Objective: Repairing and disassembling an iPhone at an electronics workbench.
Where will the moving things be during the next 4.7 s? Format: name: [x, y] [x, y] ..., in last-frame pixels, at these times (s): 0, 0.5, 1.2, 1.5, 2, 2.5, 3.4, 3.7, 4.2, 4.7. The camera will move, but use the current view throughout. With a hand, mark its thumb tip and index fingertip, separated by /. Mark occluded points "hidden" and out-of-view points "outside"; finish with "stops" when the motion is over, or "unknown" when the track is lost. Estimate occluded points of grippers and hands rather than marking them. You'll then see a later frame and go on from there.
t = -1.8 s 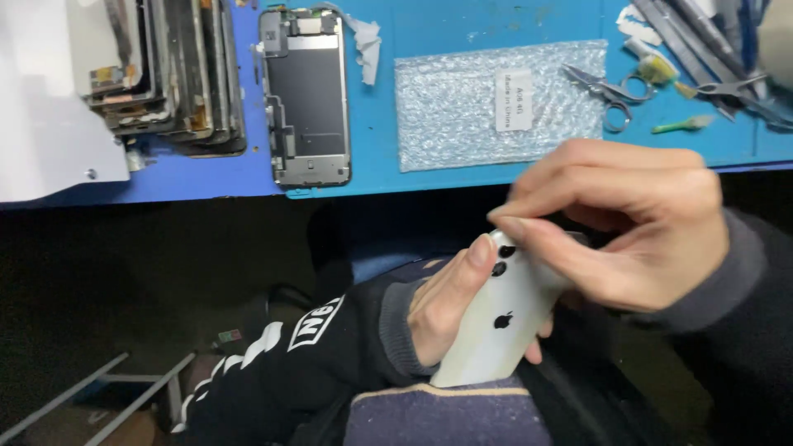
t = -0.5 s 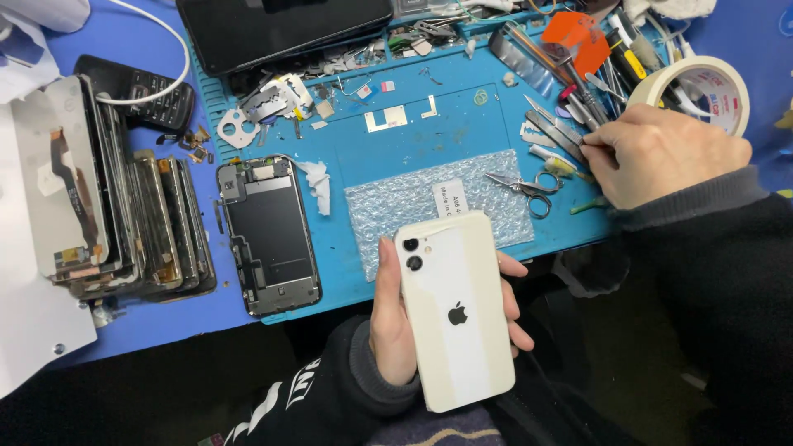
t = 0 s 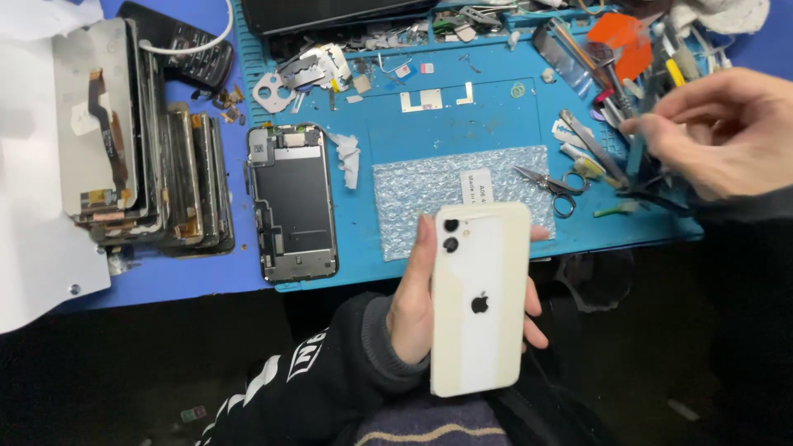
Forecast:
white iPhone with taped back: [480, 301] [494, 337] [504, 356] [503, 356] [501, 358] [501, 361] stops
metal scalpel: [639, 139] [648, 200] [569, 225] [565, 225] [558, 221] [554, 222] [558, 226] [562, 241] [568, 245] [572, 253]
left hand: [405, 213]/[532, 249] [431, 250]/[527, 260] [454, 274]/[543, 276] [453, 268]/[546, 284] [452, 274]/[545, 285] [451, 274]/[545, 292] [446, 276]/[539, 288] [447, 277]/[541, 290] [447, 280]/[539, 309] [445, 283]/[536, 300]
right hand: [636, 128]/[652, 115] [702, 190]/[675, 198] [594, 208]/[576, 186] [571, 212]/[565, 195] [560, 213]/[554, 191] [564, 216]/[557, 188] [562, 221]/[549, 202] [577, 233]/[566, 211] [575, 233]/[569, 214] [581, 244]/[573, 227]

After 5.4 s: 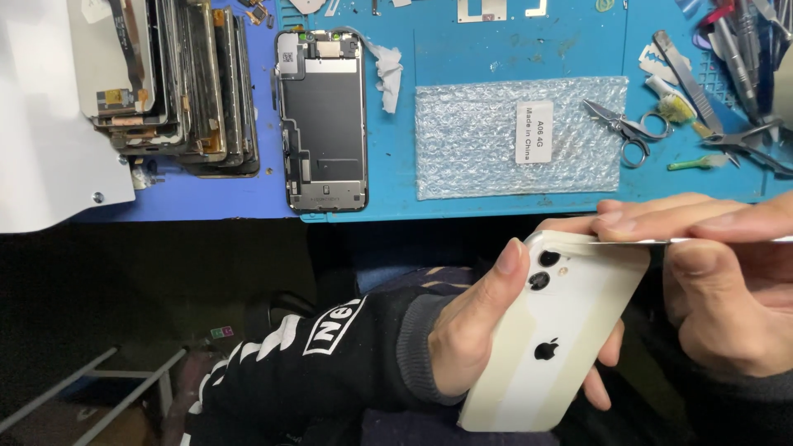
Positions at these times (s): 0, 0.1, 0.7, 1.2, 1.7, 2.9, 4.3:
metal scalpel: [716, 240] [719, 235] [713, 233] [709, 240] [703, 249] [695, 287] [727, 304]
left hand: [505, 236]/[602, 242] [502, 243]/[607, 241] [504, 241]/[605, 246] [502, 244]/[603, 250] [500, 246]/[601, 252] [482, 247]/[586, 250] [480, 243]/[591, 258]
right hand: [703, 240]/[698, 228] [692, 232]/[690, 212] [684, 228]/[681, 212] [684, 238]/[687, 218] [689, 244]/[664, 251] [673, 271]/[635, 253] [733, 314]/[675, 290]

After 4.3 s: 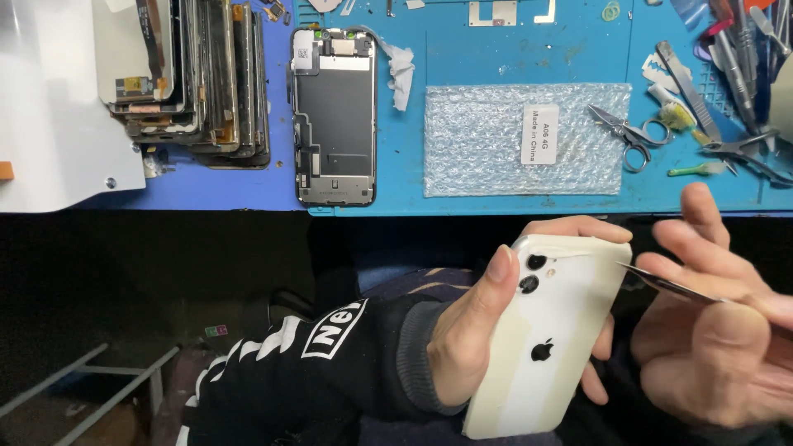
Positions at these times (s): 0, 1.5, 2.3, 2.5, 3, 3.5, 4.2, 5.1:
metal scalpel: [725, 305] [686, 205] [687, 202] [680, 195] [680, 212] [687, 221] [693, 238] [695, 293]
left hand: [492, 239]/[596, 258] [500, 249]/[600, 268] [504, 252]/[601, 268] [503, 249]/[602, 275] [499, 250]/[605, 275] [496, 255]/[605, 249] [493, 252]/[603, 245] [481, 251]/[588, 253]
right hand: [731, 314]/[674, 291] [687, 191]/[682, 162] [688, 188]/[682, 158] [682, 180]/[671, 149] [680, 202]/[679, 172] [679, 221]/[690, 191] [690, 235]/[711, 226] [672, 290]/[644, 282]

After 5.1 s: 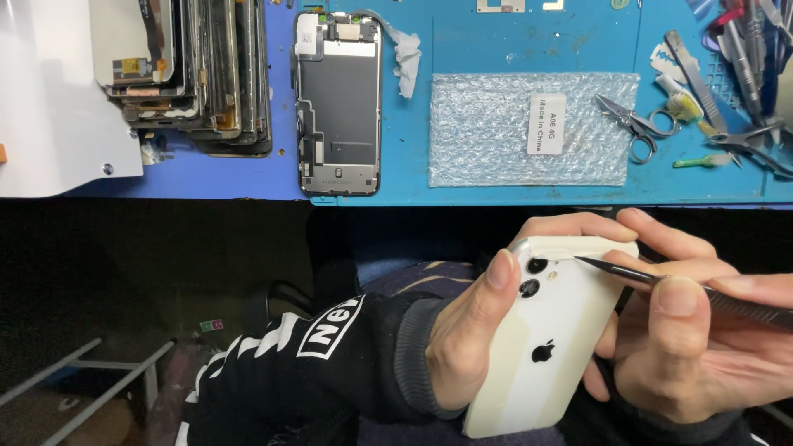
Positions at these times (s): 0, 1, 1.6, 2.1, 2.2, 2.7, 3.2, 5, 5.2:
white iPhone with taped back: [545, 339] [527, 339] [549, 350] [551, 335] [554, 334] [561, 336] [568, 335] [491, 245] [504, 246]
metal scalpel: [700, 291] outside [581, 132] [568, 134] stops
black curved tweezers: hidden hidden hidden hidden hidden hidden hidden [754, 138] outside
left hand: [488, 248]/[592, 251] [466, 233]/[575, 240] [487, 244]/[602, 239] [493, 221]/[603, 232] [499, 221]/[611, 224] [509, 226]/[612, 230] [513, 224]/[624, 229] [440, 159]/[518, 159] [455, 158]/[539, 158]
right hand: [676, 288]/[647, 281] [732, 191]/[736, 174] [618, 153]/[616, 120] [777, 158]/[771, 130] [773, 156]/[768, 129] outside unknown

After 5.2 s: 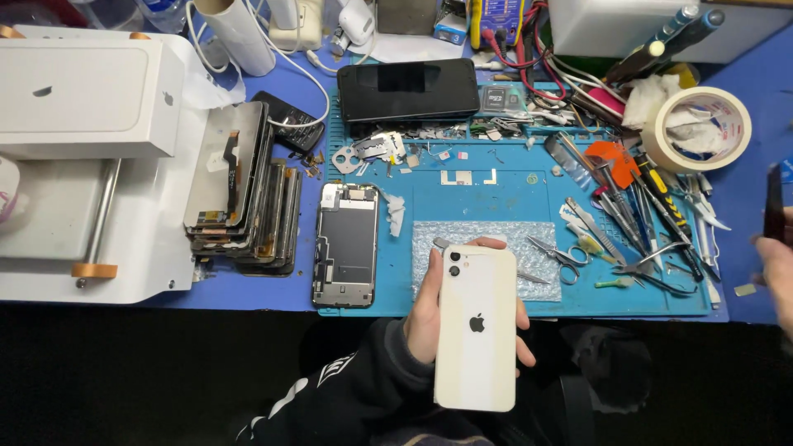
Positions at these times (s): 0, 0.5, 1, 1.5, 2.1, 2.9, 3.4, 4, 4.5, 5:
white iPhone with taped back: [476, 327] [478, 318] [480, 324] [478, 329] [480, 334] [479, 329] [491, 337] [490, 332] [488, 336] [461, 330]
black curved tweezers: [774, 211] [634, 256] [593, 285] [591, 300] [579, 286] [682, 267] [724, 310] [707, 330] [703, 253] [654, 254]
left hand: [427, 245]/[501, 243] [418, 229]/[505, 245] [424, 237]/[515, 250] [422, 243]/[513, 262] [427, 255]/[523, 262] [409, 241]/[514, 258] [434, 263]/[539, 270] [476, 281]/[544, 267] [473, 283]/[541, 276] [420, 272]/[513, 258]
right hand: [764, 245]/[769, 228] [594, 250]/[640, 243] [542, 259]/[572, 266] [539, 267]/[559, 273] [541, 268]/[554, 262] [694, 285]/[677, 275] [675, 276]/[701, 284] [652, 282]/[680, 283] [707, 233]/[699, 216] [689, 250]/[653, 225]

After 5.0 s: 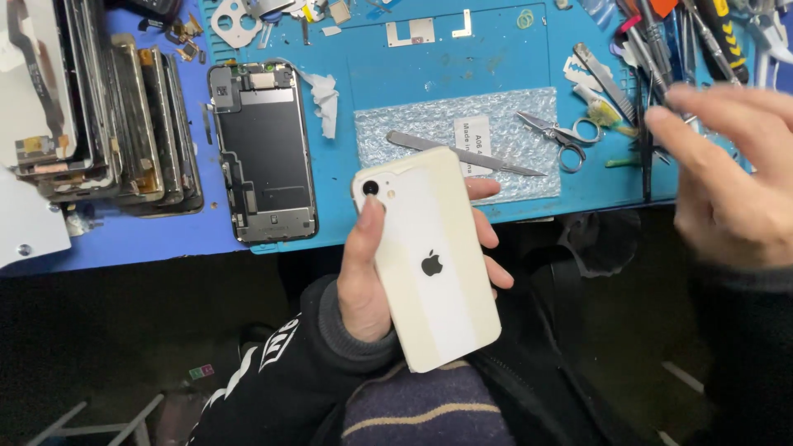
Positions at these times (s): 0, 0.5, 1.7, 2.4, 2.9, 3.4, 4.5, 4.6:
white iPhone with taped back: [428, 258] [438, 282] [448, 247] [442, 253] [442, 257] [441, 270] stops
metal scalpel: [463, 155] [484, 131] [549, 299] [517, 308] [514, 305] [524, 301] [530, 304] [533, 302]
left hand: [371, 195]/[483, 176] [297, 214]/[480, 192] [327, 208]/[461, 177] [324, 224]/[465, 173] [325, 232]/[466, 176] [317, 244]/[474, 186] [310, 248]/[483, 187] [311, 247]/[483, 190]
right hand: [677, 148]/[638, 122] [498, 163]/[502, 157] [488, 342]/[506, 313] [466, 365]/[466, 345] [465, 370]/[464, 343] [473, 378]/[479, 349] [478, 380]/[483, 348] [483, 379]/[489, 347]

